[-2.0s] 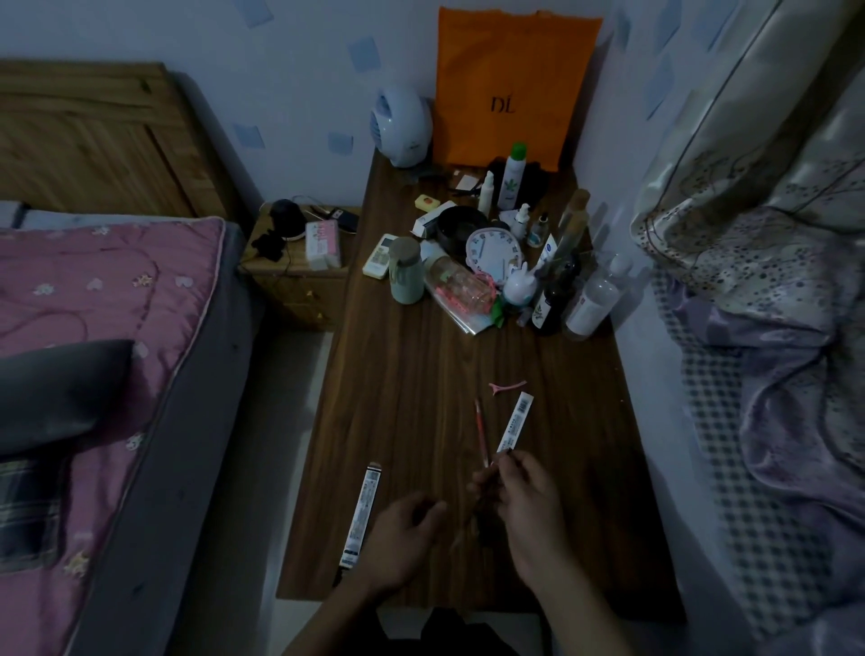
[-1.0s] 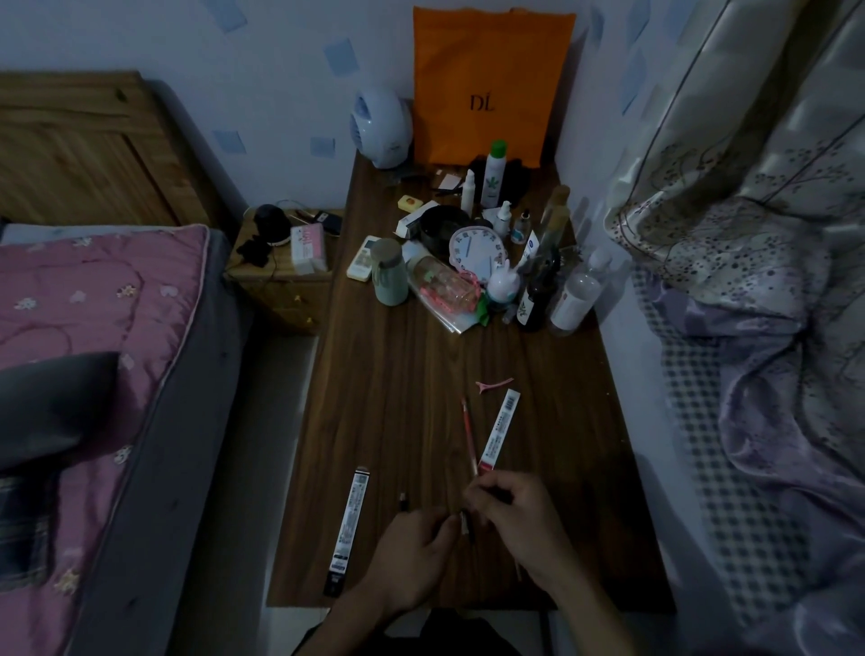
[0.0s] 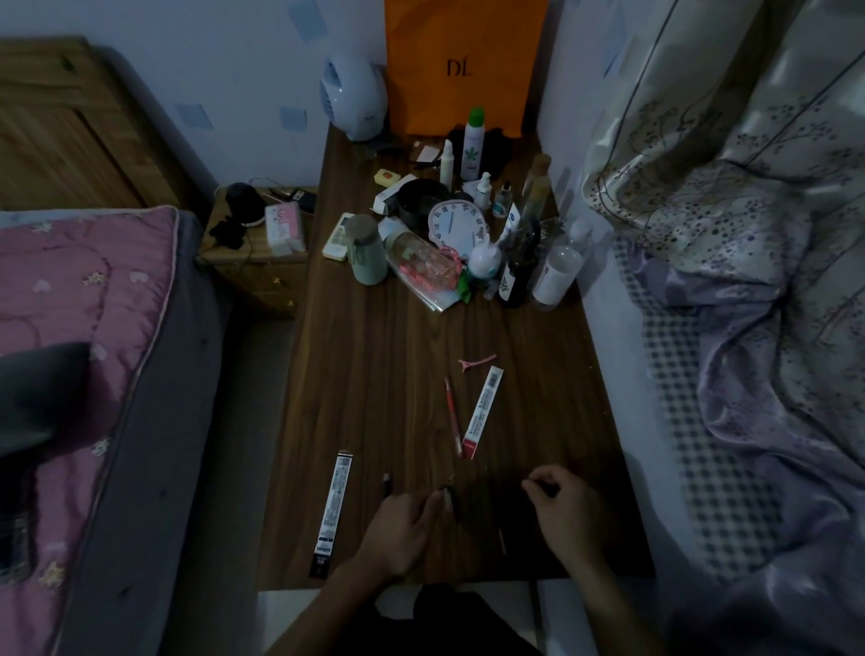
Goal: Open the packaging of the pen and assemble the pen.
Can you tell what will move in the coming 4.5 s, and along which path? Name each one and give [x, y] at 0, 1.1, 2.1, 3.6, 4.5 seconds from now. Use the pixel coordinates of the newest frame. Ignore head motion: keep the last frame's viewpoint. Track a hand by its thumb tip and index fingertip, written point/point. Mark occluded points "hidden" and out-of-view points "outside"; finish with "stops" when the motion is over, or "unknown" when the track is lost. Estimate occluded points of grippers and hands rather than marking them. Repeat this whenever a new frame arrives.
black pen barrel: [387, 486] [387, 486] [387, 486] [358, 470] [360, 464]
thin black ink refill: hidden [388, 481] [320, 459] [301, 395] [302, 389]
left hand: [439, 489]/[432, 530] [392, 495]/[403, 515] [335, 469]/[347, 467] [306, 385]/[325, 386] [306, 378]/[322, 384]
right hand: [523, 485]/[523, 477] [521, 514]/[522, 495] [398, 486]/[403, 493] [359, 469]/[340, 495] [361, 464]/[350, 494]

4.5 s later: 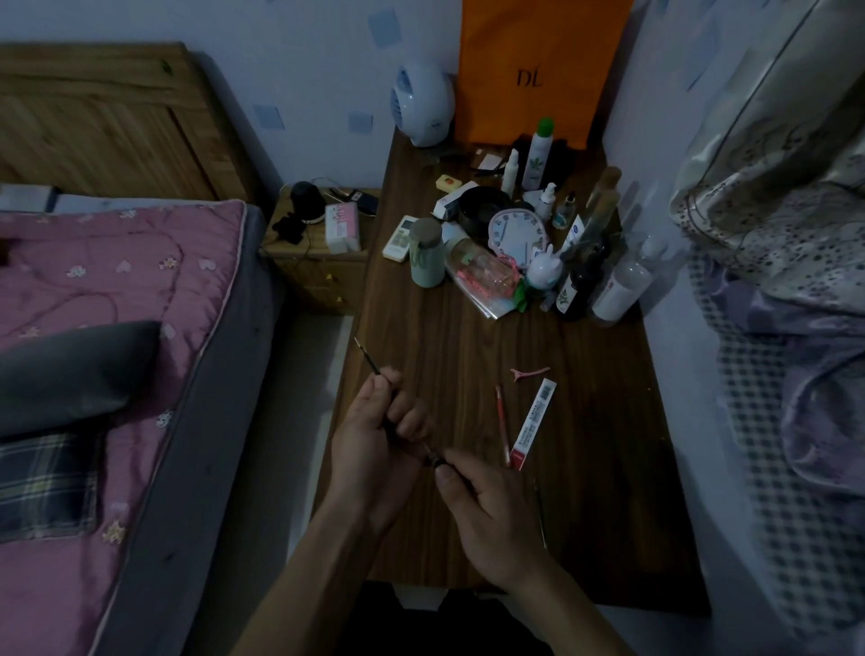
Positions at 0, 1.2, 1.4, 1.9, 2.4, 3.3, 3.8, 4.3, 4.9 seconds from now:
black pen barrel: [437, 461] [437, 445] [435, 442] [431, 443] [431, 436] [440, 431] [462, 448] [481, 463] [465, 457]
thin black ink refill: [384, 383] [382, 369] [381, 366] [378, 360] [377, 356] [392, 352] [445, 379] [482, 398] hidden
left hand: [387, 373]/[404, 380] [386, 356]/[400, 362] [384, 352]/[398, 358] [385, 350]/[398, 356] [383, 346]/[397, 352] [398, 352]/[427, 364] [457, 394]/[487, 408] [470, 419]/[488, 407] [483, 458]/[499, 449]
right hand: [435, 462]/[424, 489] [439, 449]/[436, 483] [440, 446]/[430, 473] [433, 446]/[432, 480] [437, 440]/[427, 467] [437, 439]/[428, 463] [457, 420]/[433, 406] [474, 419]/[451, 409] [475, 441]/[465, 436]

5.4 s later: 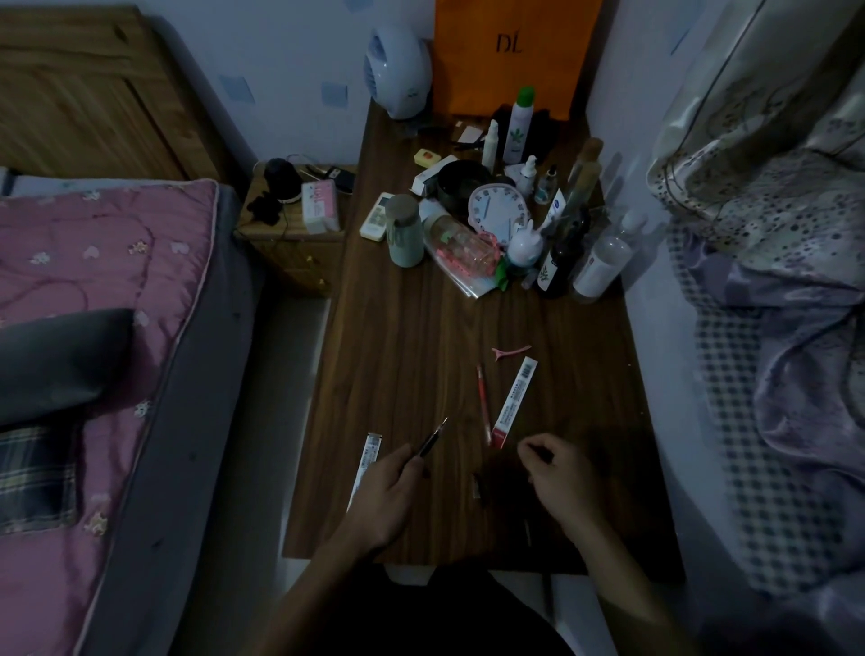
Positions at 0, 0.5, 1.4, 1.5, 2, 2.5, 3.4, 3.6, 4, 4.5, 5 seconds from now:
black pen barrel: [423, 449] [425, 485] [423, 447] [425, 441] [431, 448] [428, 459] [430, 471] stops
small metal pen tip cone: hidden hidden hidden [480, 411] [466, 424] [455, 444] [456, 458] [456, 458] [454, 464] [453, 464] [458, 457]
left hand: [417, 456]/[423, 480] [420, 490]/[438, 503] [413, 450]/[414, 480] [413, 446]/[410, 478] [418, 453]/[417, 485] [420, 460]/[420, 487] [422, 470]/[416, 510] [423, 470]/[413, 508] [421, 472]/[408, 509] [419, 475]/[405, 510] [415, 466]/[404, 505]
right hand: [517, 444]/[513, 444] [493, 492]/[494, 478] [484, 420]/[481, 410] [483, 414]/[477, 402] [469, 424]/[464, 408] [457, 440]/[451, 428] [457, 456]/[450, 437] [457, 459]/[450, 450] [454, 461]/[447, 453] [453, 459]/[444, 454] [460, 457]/[448, 448]

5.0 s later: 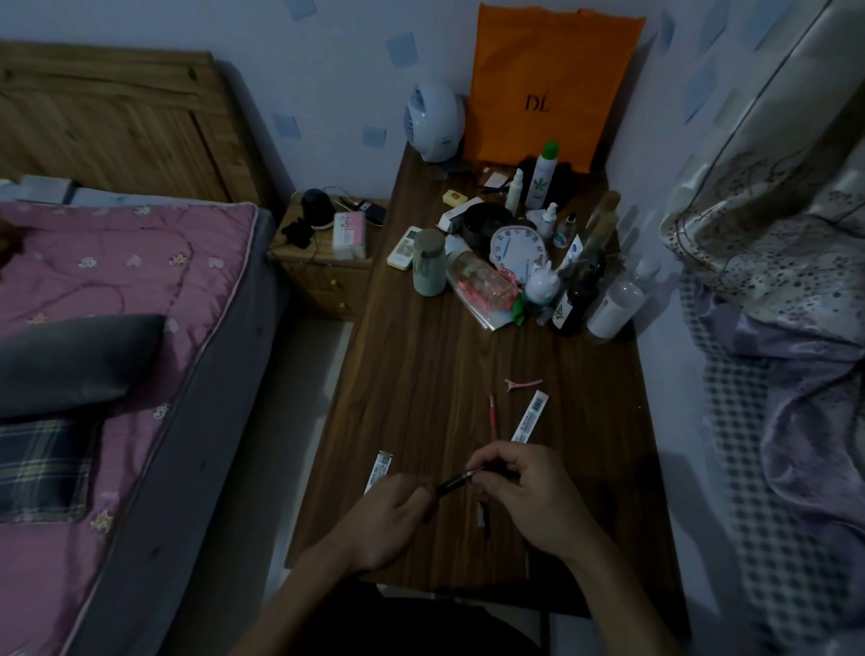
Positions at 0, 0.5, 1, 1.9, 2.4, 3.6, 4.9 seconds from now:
black pen barrel: [446, 486] [449, 479] [421, 474] [399, 476] [408, 495] [426, 549] [430, 553]
dark pen cap: [481, 517] [481, 517] [479, 510] [475, 499] [463, 469] [456, 491] [451, 499]
small metal pen tip cone: [470, 473] [472, 473] [449, 466] [429, 488] [439, 483] hidden hidden
left hand: [428, 480]/[417, 515] [435, 480]/[421, 509] [412, 485]/[410, 514] [407, 502]/[393, 541] [415, 498]/[404, 540] [428, 500]/[421, 552] [423, 514]/[425, 555]
right hand: [472, 474]/[461, 464] [468, 472]/[461, 470] [489, 471]/[486, 462] [470, 489]/[469, 486] [459, 462]/[462, 447] [462, 472]/[454, 463] [450, 486]/[440, 485]

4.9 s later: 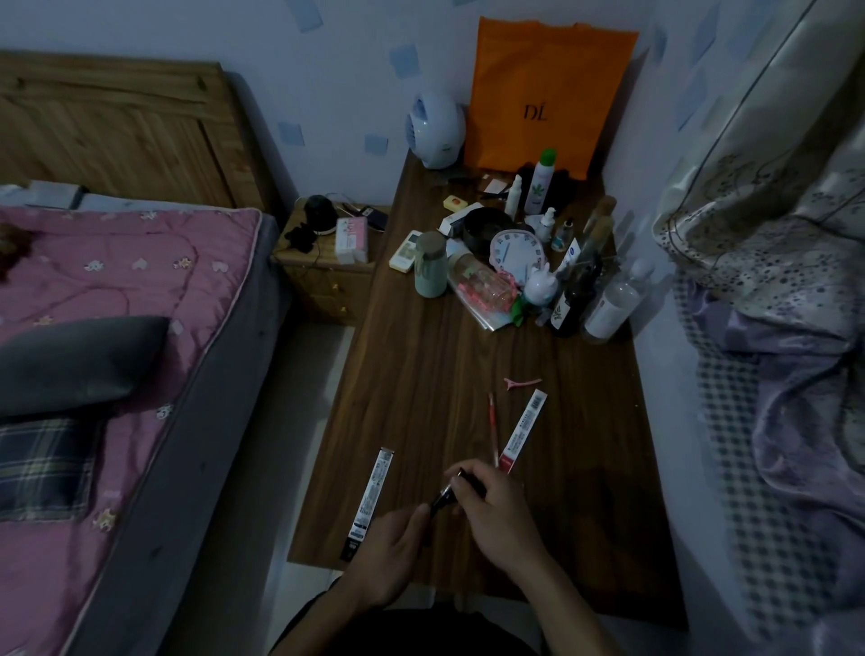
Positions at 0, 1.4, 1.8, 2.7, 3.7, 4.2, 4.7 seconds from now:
black pen barrel: [437, 503] [427, 478] [444, 484] [479, 471] [479, 471] [479, 471] hidden
dark pen cap: [453, 487] [428, 485] [431, 485] [447, 479] stops
thin black ink refill: [527, 530] [527, 530] [527, 530] [527, 530] [509, 508] [501, 497] [485, 487]
left hand: [425, 504]/[427, 544] [416, 505]/[408, 516] [432, 517]/[425, 505] [487, 505]/[471, 511] [526, 519]/[511, 522] [518, 503]/[522, 506] [498, 485]/[495, 522]
right hand: [451, 476]/[442, 475] [559, 536]/[559, 530] [563, 547]/[569, 535] [553, 528]/[550, 521] [582, 524]/[579, 518] [554, 490]/[553, 487] [512, 466]/[503, 457]

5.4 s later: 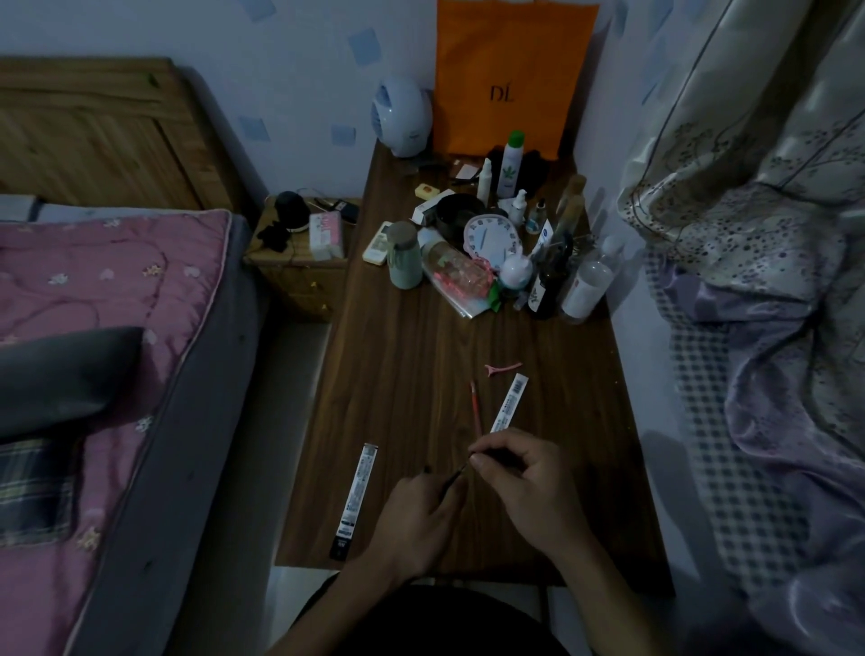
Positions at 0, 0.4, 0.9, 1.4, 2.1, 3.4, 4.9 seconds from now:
thin black ink refill: [454, 476] [452, 474] [448, 479] [444, 460] [446, 455] [451, 459] [487, 399]
left hand: [465, 474]/[464, 514] [465, 470]/[469, 510] [460, 475]/[449, 514] [445, 468]/[443, 492] [450, 458]/[452, 476] [457, 462]/[463, 467] [375, 471]/[360, 467]
right hand: [473, 456]/[467, 449] [466, 457]/[460, 449] [459, 460]/[451, 457] [476, 440]/[469, 431] [466, 438]/[456, 432] [459, 449]/[451, 444] [489, 386]/[472, 397]

